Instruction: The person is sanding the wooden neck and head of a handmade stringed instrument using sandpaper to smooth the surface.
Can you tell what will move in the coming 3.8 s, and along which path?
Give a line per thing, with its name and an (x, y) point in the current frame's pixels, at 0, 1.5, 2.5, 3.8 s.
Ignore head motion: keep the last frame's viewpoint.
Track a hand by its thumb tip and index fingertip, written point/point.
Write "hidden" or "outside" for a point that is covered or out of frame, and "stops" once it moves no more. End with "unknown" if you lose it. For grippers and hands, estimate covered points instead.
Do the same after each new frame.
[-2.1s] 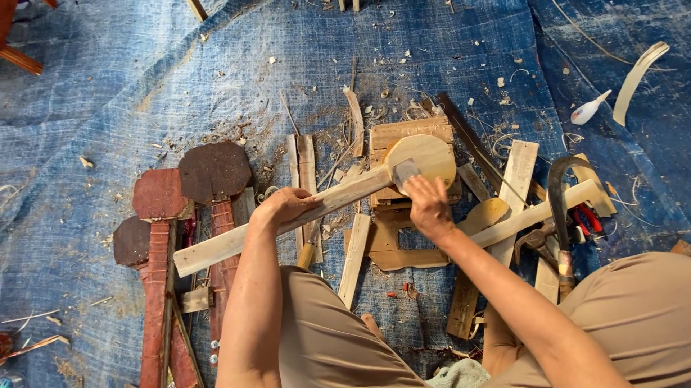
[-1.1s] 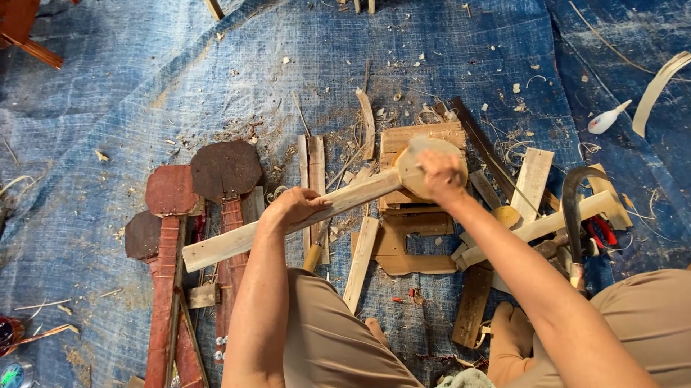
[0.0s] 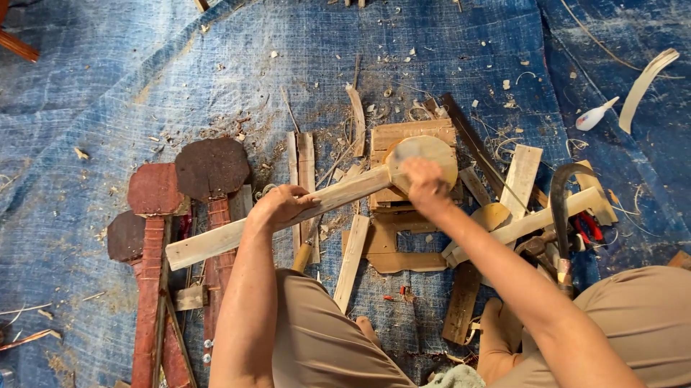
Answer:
piece of sandpaper: (407, 154) (441, 168) (430, 175) (452, 160)
right hand: (397, 172)/(399, 166) (444, 186)/(435, 173) (437, 193)/(426, 182) (454, 178)/(444, 171)

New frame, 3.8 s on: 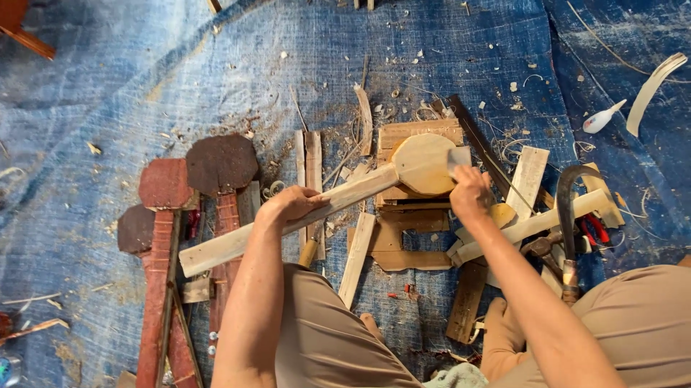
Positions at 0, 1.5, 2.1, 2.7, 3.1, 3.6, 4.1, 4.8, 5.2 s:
unfinished pale wooden stringed instrument: (357, 190) (459, 125) (429, 124) (410, 140) (409, 145) (398, 147) (342, 148) stops
piece of sandpaper: (459, 161) (501, 184) (505, 163) (486, 173) (487, 178) (477, 180) (464, 197) (441, 206) (393, 187)
left hand: (329, 202)/(325, 204) (371, 196)/(360, 192) (410, 208)/(400, 190) (423, 190)/(414, 169) (423, 189)/(415, 169) (416, 190)/(413, 173) (395, 155)/(381, 149) (377, 160)/(374, 151) (388, 166)/(375, 150)
right hand: (461, 178)/(451, 172) (534, 136)/(523, 142) (499, 113)/(501, 92) (483, 125)/(494, 102) (484, 127)/(489, 113) (473, 125)/(480, 111) (464, 186)/(468, 166) (429, 217)/(425, 198) (388, 216)/(385, 190)

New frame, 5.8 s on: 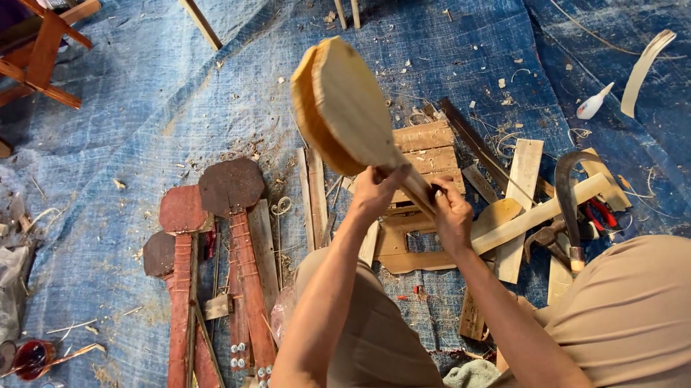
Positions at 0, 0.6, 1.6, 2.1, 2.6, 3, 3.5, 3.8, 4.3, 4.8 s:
unfinished pale wooden stringed instrument: (365, 137) (429, 106) (326, 147) (324, 148) (314, 151) (313, 150) (328, 147) (328, 149) (329, 145) (322, 151)
piece of sandpaper: (435, 193) (462, 181) (435, 205) (440, 203) (440, 218) (408, 197) (385, 164) (408, 180) (402, 181) (448, 228)
left hand: (411, 170)/(404, 168) (466, 144)/(429, 121) (371, 150)/(359, 147) (373, 154)/(362, 145) (366, 155)/(353, 149) (365, 152)/(350, 147) (366, 161)/(364, 142) (363, 164)/(361, 139) (369, 156)/(366, 138) (362, 154)/(360, 140)
right hand: (437, 192)/(429, 180) (465, 182)/(464, 168) (434, 225)/(429, 208) (440, 218)/(435, 205) (429, 233)/(428, 218) (406, 220)/(398, 205) (379, 186)/(373, 168) (400, 199)/(397, 182) (392, 201)/(390, 188) (451, 228)/(448, 220)

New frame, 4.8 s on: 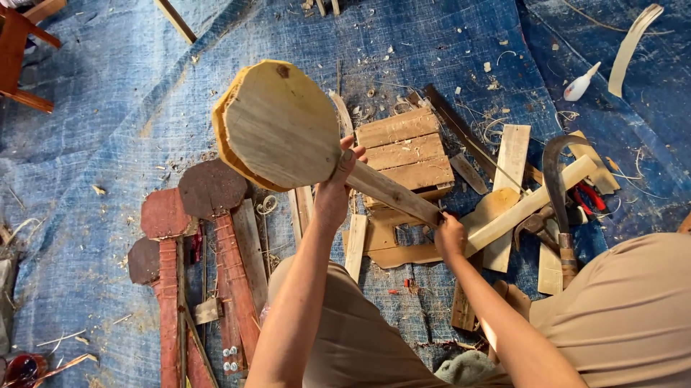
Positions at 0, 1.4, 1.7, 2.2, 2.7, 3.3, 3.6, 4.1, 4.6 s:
unfinished pale wooden stringed instrument: (308, 150) (300, 144) (314, 143) (286, 172) (281, 178) stops
piece of sandpaper: (443, 219) (430, 193) (393, 174) (465, 172) (441, 171) (423, 215) (416, 210) (411, 201) (407, 197)
left hand: (351, 153)/(348, 136) (353, 156)/(340, 132) (366, 158)/(354, 136) (335, 162)/(330, 160) (323, 162)/(321, 164) stops
right hand: (446, 219)/(443, 211) (436, 218)/(431, 198) (393, 202)/(386, 183) (479, 169)/(480, 169) (453, 166)/(452, 167) (422, 186)/(415, 192) (407, 184)/(413, 191) (407, 181)/(414, 188) (407, 183)/(411, 186)

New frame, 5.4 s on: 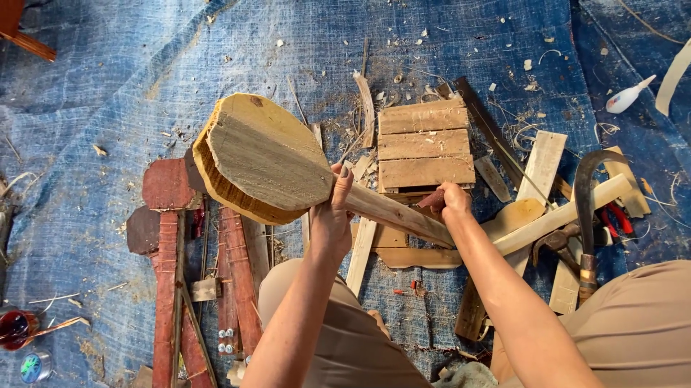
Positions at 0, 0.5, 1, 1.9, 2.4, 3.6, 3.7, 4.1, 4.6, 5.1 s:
unfinished pale wooden stringed instrument: (299, 176) (301, 176) (300, 174) (313, 168) (301, 169) (318, 165) (320, 162) (328, 160) (328, 166) (326, 170)
piece of sandpaper: (432, 200) (435, 204) (433, 204) (426, 206) (449, 231) (440, 217) (452, 227) (408, 196) (450, 229) (426, 199)
left hand: (350, 165)/(344, 164) (352, 164)/(345, 163) (347, 162)/(344, 162) (360, 162)/(355, 158) (345, 160)/(344, 158) (373, 166)/(361, 160) (371, 170)/(360, 157) (391, 199)/(384, 167) (401, 218)/(393, 184) (403, 219)/(398, 188)
right hand: (438, 187)/(441, 191) (442, 188)/(444, 190) (441, 184)/(443, 185) (427, 192)/(444, 178) (448, 248)/(440, 222) (434, 242)/(433, 209) (448, 252)/(450, 225) (412, 222)/(403, 186) (446, 246)/(449, 221) (429, 232)/(428, 201)

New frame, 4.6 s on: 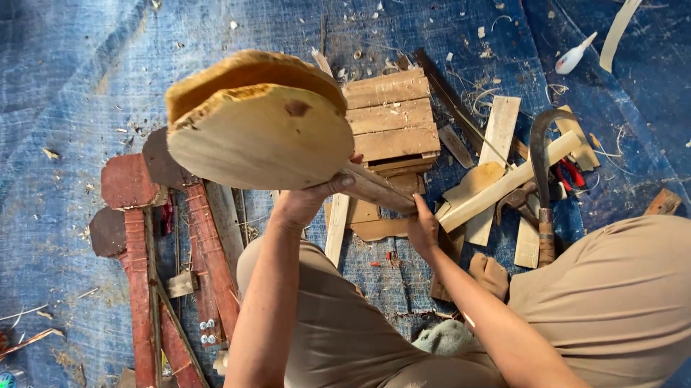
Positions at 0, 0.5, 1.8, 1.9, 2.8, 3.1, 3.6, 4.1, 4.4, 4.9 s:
unfinished pale wooden stringed instrument: (283, 140) (281, 144) (327, 148) (330, 156) (261, 144) (263, 140) stops
piece of sandpaper: (417, 198) (388, 169) (424, 203) (424, 204) (420, 184) (360, 156) (388, 173) (427, 196) (369, 165) (353, 160)
left hand: (360, 184)/(350, 153) (361, 185)/(354, 156) (337, 167)/(364, 168) (336, 165)/(363, 166) (327, 141)/(298, 139) (325, 138)/(293, 133) stops
right hand: (414, 215)/(415, 191) (394, 201)/(390, 170) (431, 209)/(423, 184) (432, 209)/(424, 184) (416, 208)/(410, 183) (370, 195)/(355, 168) (390, 200)/(381, 171) (416, 202)/(422, 188) (377, 203)/(364, 174) (368, 196)/(350, 169)

